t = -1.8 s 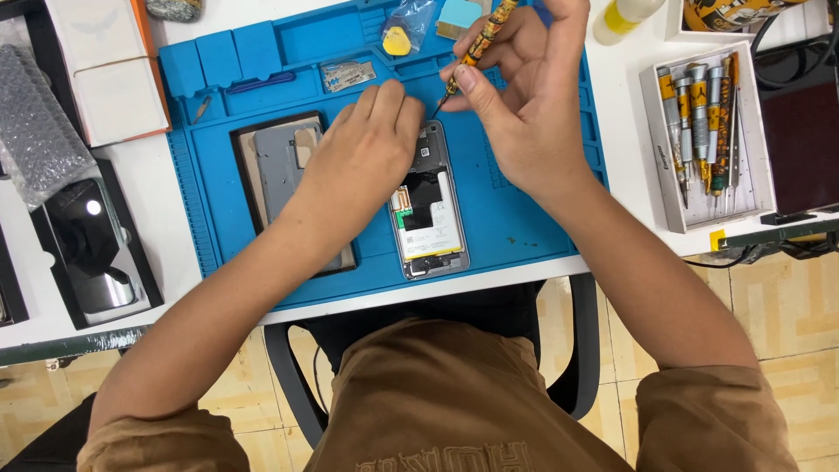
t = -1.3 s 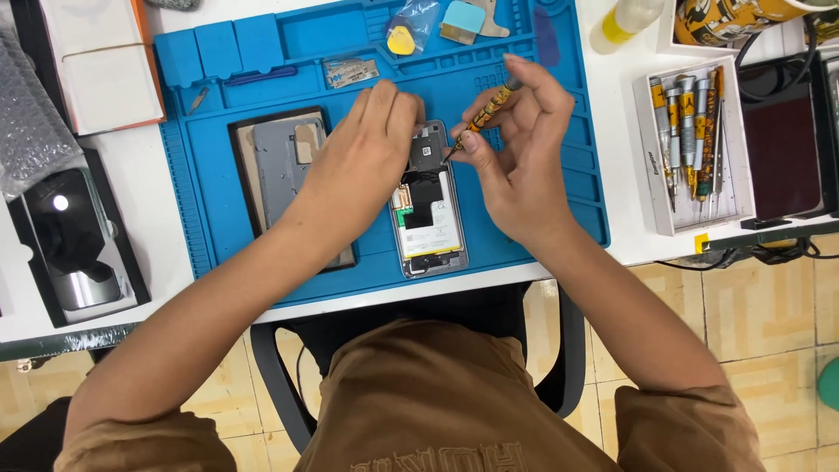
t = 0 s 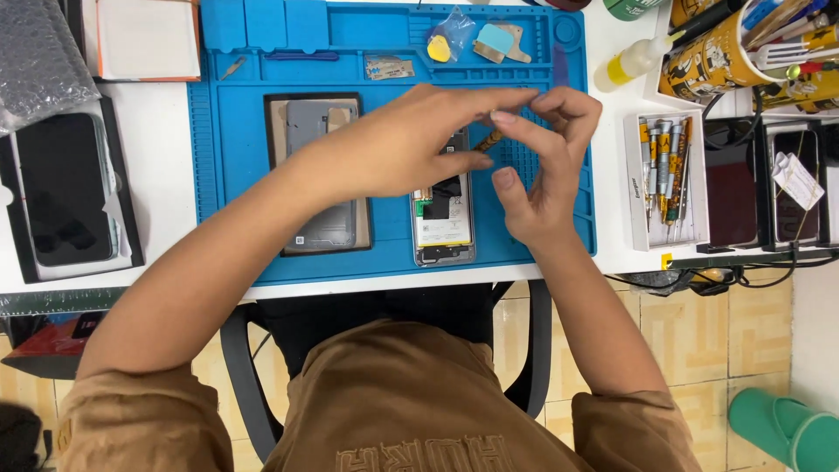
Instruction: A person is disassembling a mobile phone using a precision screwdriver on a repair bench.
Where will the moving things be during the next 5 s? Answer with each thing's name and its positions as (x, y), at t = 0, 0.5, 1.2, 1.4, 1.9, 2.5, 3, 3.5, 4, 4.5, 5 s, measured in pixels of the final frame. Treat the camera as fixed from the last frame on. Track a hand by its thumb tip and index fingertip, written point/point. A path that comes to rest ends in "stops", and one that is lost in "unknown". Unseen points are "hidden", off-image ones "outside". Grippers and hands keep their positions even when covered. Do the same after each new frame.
yellow-and-black patterned precision screwdriver: (490, 139) (496, 137) (490, 140) (493, 138) (529, 124) (573, 111) (575, 112) (534, 160) (448, 225) (443, 253) (432, 288)
left hand: (488, 161)/(534, 91) (492, 161)/(513, 138) (477, 92)/(499, 45) (479, 106)/(504, 51) (456, 160)/(460, 150) (462, 139)/(464, 140) (463, 135)/(459, 138) unknown
right hand: (508, 166)/(502, 119) (511, 159)/(508, 119) (487, 152)/(500, 118) (485, 150)/(501, 119) (504, 137)/(569, 99) (542, 118)/(629, 81) (551, 117)/(641, 90) (506, 166)/(581, 129) (436, 235)/(466, 213) (423, 250)/(455, 248) (443, 337)/(426, 264)

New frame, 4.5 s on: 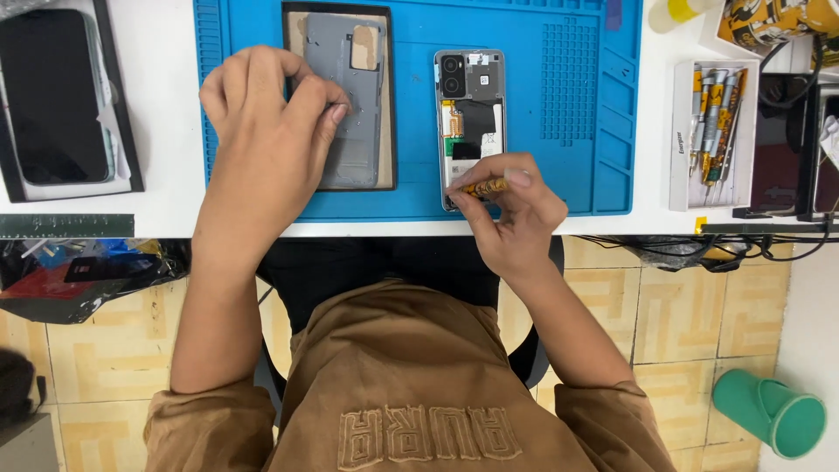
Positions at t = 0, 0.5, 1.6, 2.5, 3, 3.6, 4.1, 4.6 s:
yellow-and-black patterned precision screwdriver: (486, 187) (476, 222) (487, 226) (483, 227) (482, 207) (514, 190) (517, 195) (510, 200)
left hand: (332, 102)/(330, 101) (471, 241)/(491, 194) (461, 306)/(445, 181) (449, 321)/(455, 215) (413, 283)/(425, 240) (447, 219)/(446, 210) (446, 208)/(442, 202) (443, 202)/(437, 197)
right hand: (459, 189)/(509, 175) (487, 276)/(474, 193) (498, 262)/(481, 203) (499, 260)/(489, 204) (455, 220)/(498, 186) (489, 195)/(568, 157) (491, 204)/(568, 161) (479, 209)/(557, 173)

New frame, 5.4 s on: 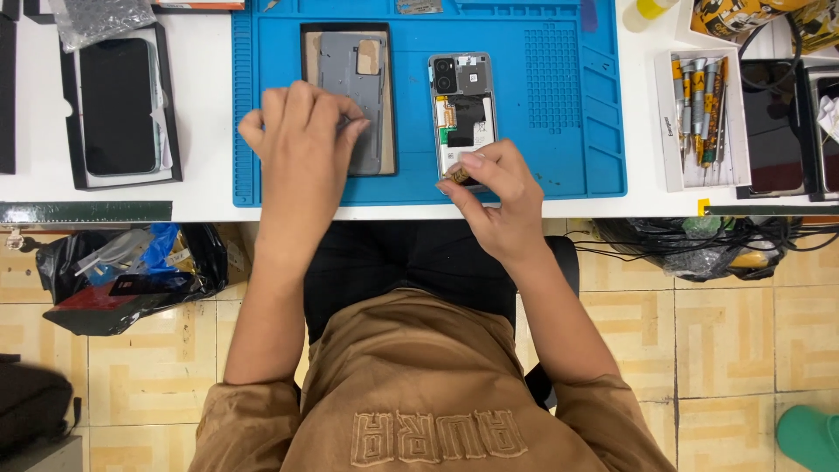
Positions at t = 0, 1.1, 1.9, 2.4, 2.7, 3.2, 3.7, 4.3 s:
yellow-and-black patterned precision screwdriver: (459, 172) (463, 166) (470, 168) (481, 155) (493, 150) (517, 155) (477, 176) (502, 171)
left hand: (362, 120)/(354, 115) (473, 184)/(485, 143) (454, 255)/(436, 207) (433, 192)/(439, 186) (449, 197)/(447, 184) (349, 113)/(355, 110) (467, 197)/(491, 136) (464, 198)/(485, 139)
right hand: (443, 183)/(462, 157) (488, 203)/(462, 155) (460, 188)/(468, 147) (464, 169)/(492, 122) (479, 163)/(524, 114) (502, 164)/(553, 117) (494, 221)/(482, 169) (525, 207)/(501, 152)

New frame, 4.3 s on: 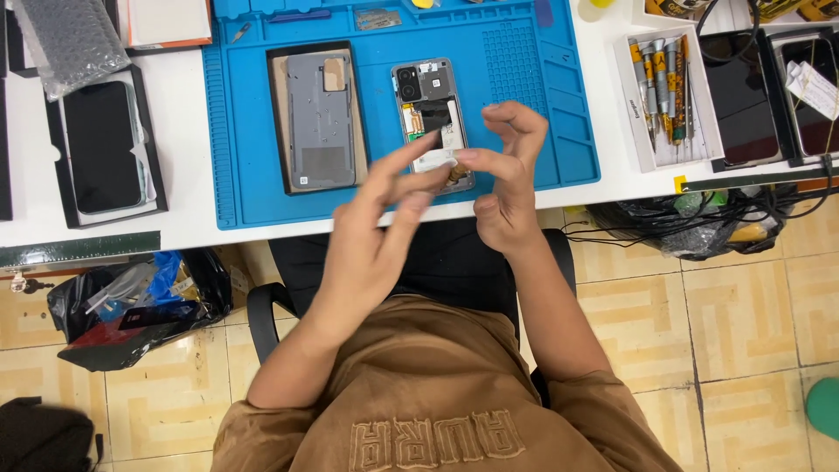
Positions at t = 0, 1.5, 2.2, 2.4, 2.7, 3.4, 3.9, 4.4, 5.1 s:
yellow-and-black patterned precision screwdriver: (459, 170) (507, 149) (474, 173) (471, 170) (463, 174) (467, 176) (468, 174) (466, 173) (508, 149)
left hand: (422, 199)/(434, 142) (435, 192)/(437, 188) (435, 189)/(430, 183) (427, 184)/(423, 179) (316, 119)/(310, 117) (472, 191)/(476, 156) (442, 228)/(409, 183) (442, 231)/(406, 144) (445, 194)/(448, 183)
right hand: (484, 202)/(457, 152) (493, 160)/(542, 114) (460, 180)/(490, 146) (455, 177)/(479, 148) (461, 185)/(470, 156) (527, 208)/(470, 160) (509, 216)/(466, 159) (473, 195)/(470, 150) (493, 160)/(549, 112)

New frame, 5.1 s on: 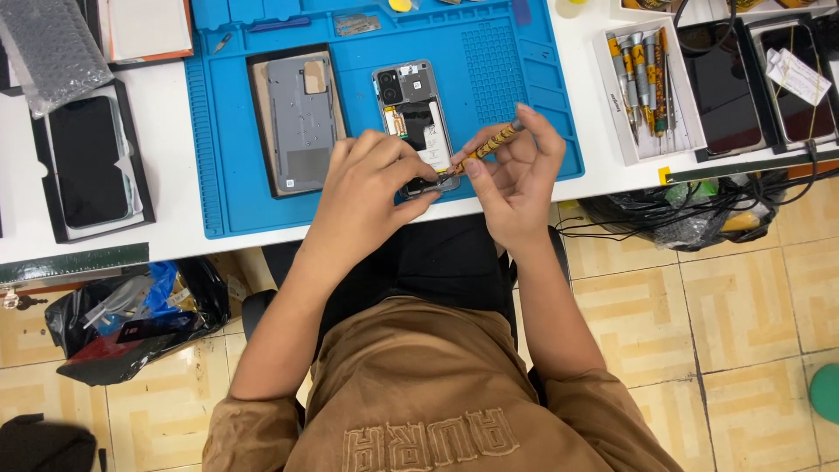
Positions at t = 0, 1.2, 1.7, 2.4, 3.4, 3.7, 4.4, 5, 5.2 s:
yellow-and-black patterned precision screwdriver: (488, 146) (450, 164) (447, 170) (451, 168) (479, 149) (490, 143) (474, 147) (479, 145) (474, 152)
left hand: (429, 193)/(431, 182) (457, 190)/(446, 103) (450, 191)/(428, 123) (419, 218)/(412, 153) (422, 172)/(423, 163) (442, 190)/(441, 177) (312, 139)/(304, 132) (464, 162)/(464, 109) (480, 165)/(467, 105)
right hand: (474, 157)/(526, 106) (458, 179)/(452, 132) (468, 191)/(443, 146) (475, 209)/(447, 151) (463, 161)/(499, 113) (479, 152)/(532, 104) (455, 155)/(486, 117) (511, 188)/(481, 122) (491, 197)/(467, 134)

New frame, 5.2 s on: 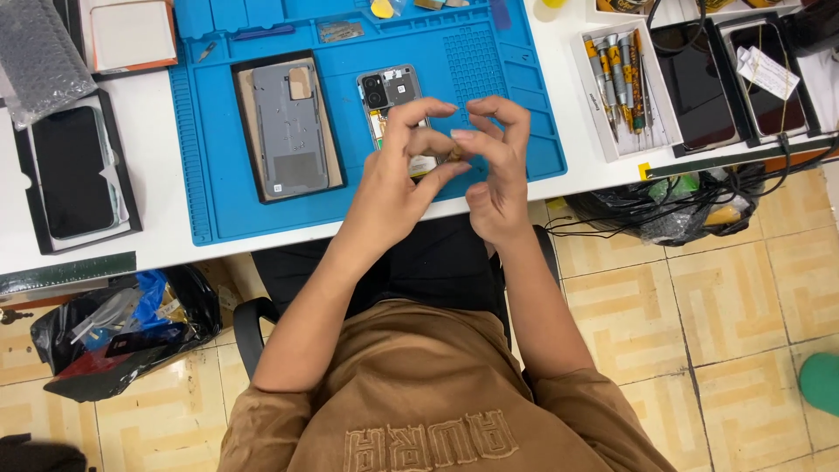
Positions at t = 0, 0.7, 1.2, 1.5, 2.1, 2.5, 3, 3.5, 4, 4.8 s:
yellow-and-black patterned precision screwdriver: (456, 152) (462, 151) (461, 155) (465, 146) (481, 136) (490, 141) (485, 150) (484, 150) (482, 150) (442, 160)
left hand: (463, 165)/(448, 106) (456, 178)/(438, 116) (403, 206)/(413, 164) (442, 192)/(420, 107) (428, 182)/(434, 164) (437, 179)/(436, 171) (435, 172)/(429, 168) (436, 173)/(430, 172) (431, 172)/(430, 168) (259, 130)/(264, 132)
right hand: (474, 196)/(449, 135) (490, 182)/(468, 128) (476, 160)/(468, 125) (454, 156)/(472, 115) (478, 144)/(513, 97) (488, 146)/(531, 101) (483, 157)/(516, 114) (484, 156)/(515, 114) (483, 156)/(516, 113) (439, 171)/(444, 139)

